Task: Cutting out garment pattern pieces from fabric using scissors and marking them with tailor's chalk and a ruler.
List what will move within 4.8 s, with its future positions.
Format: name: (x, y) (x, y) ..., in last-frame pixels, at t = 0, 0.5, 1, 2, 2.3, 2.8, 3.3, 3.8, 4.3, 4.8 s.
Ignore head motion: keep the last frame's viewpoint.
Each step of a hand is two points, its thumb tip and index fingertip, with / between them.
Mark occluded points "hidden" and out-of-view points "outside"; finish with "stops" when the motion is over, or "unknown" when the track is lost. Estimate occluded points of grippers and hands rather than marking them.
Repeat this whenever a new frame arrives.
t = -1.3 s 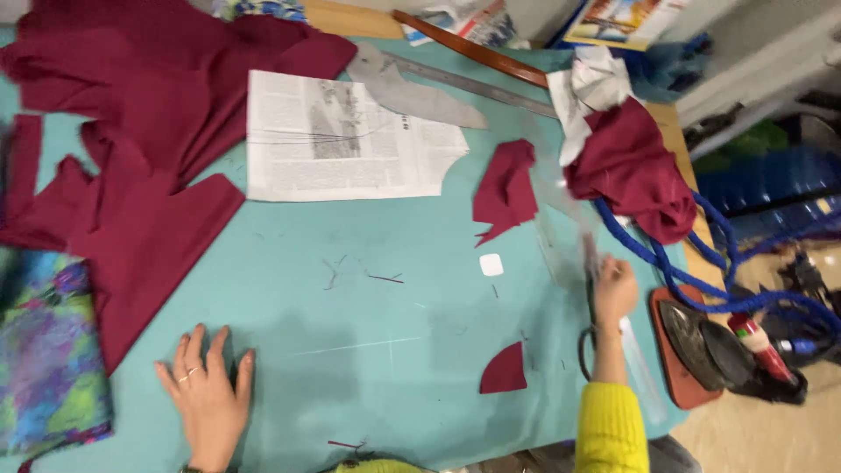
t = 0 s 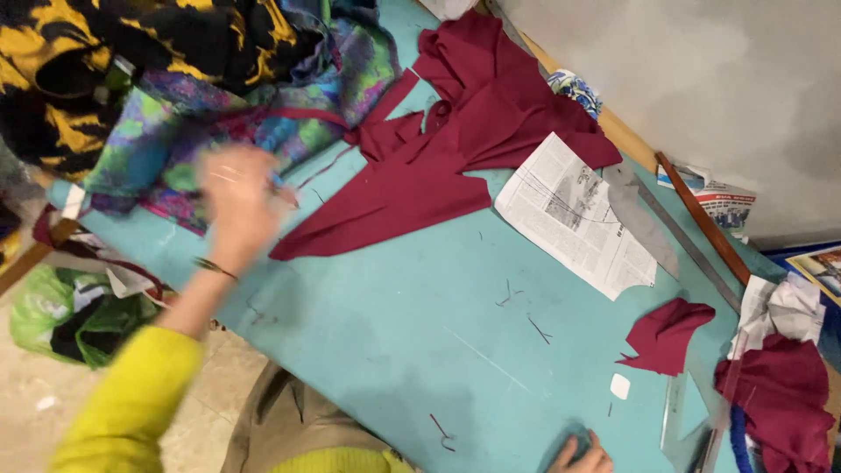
large maroon fabric: (447, 138) (450, 134) (468, 250) (399, 229) (413, 213) (413, 213) (424, 209) (408, 264) (412, 362) (552, 203)
newspaper pattern piece: (576, 217) (576, 217) (576, 217) (576, 217) (580, 224) (835, 230) (696, 249) stops
left hand: (280, 188)/(265, 161) (384, 269)/(385, 271) (422, 373)/(423, 366) (241, 334)/(234, 332) (376, 289)/(375, 285) (493, 231)/(477, 210) (522, 255)/(510, 251) (309, 336)/(343, 301) (311, 370)/(310, 358) (461, 69)/(489, 53)
right hand: (574, 434)/(591, 429) (570, 425)/(590, 423) (499, 351)/(514, 337) (515, 279)/(534, 259) (552, 257)/(544, 248) (828, 300)/(839, 289) (614, 285)/(650, 251) (520, 383)/(499, 365) (587, 432)/(575, 409) (712, 335)/(778, 316)

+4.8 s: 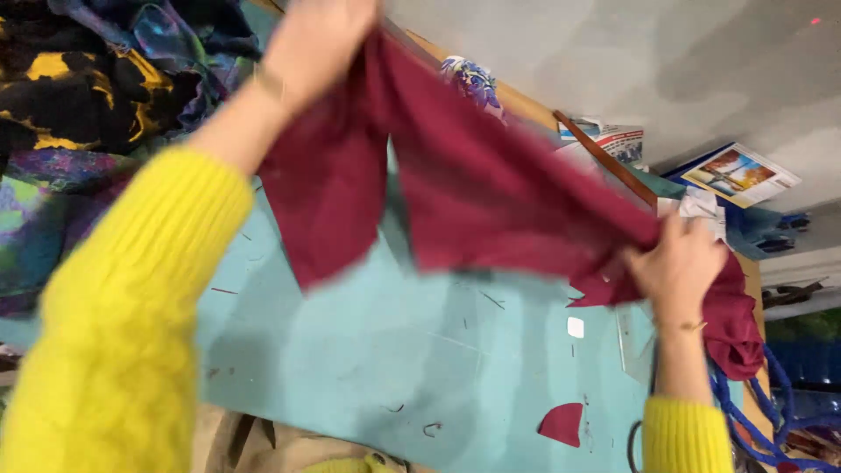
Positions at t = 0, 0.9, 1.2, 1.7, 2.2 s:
large maroon fabric: (453, 177) (393, 184) (387, 237) (406, 282) (397, 252)
left hand: (341, 75)/(363, 55) (208, 210)/(208, 200) (185, 318)/(185, 311) (187, 280)/(201, 284) (254, 194)/(242, 188)
right hand: (624, 254)/(666, 221) (597, 352)/(590, 333) (548, 401)/(542, 391) (569, 384)/(554, 380) (556, 256)/(556, 258)

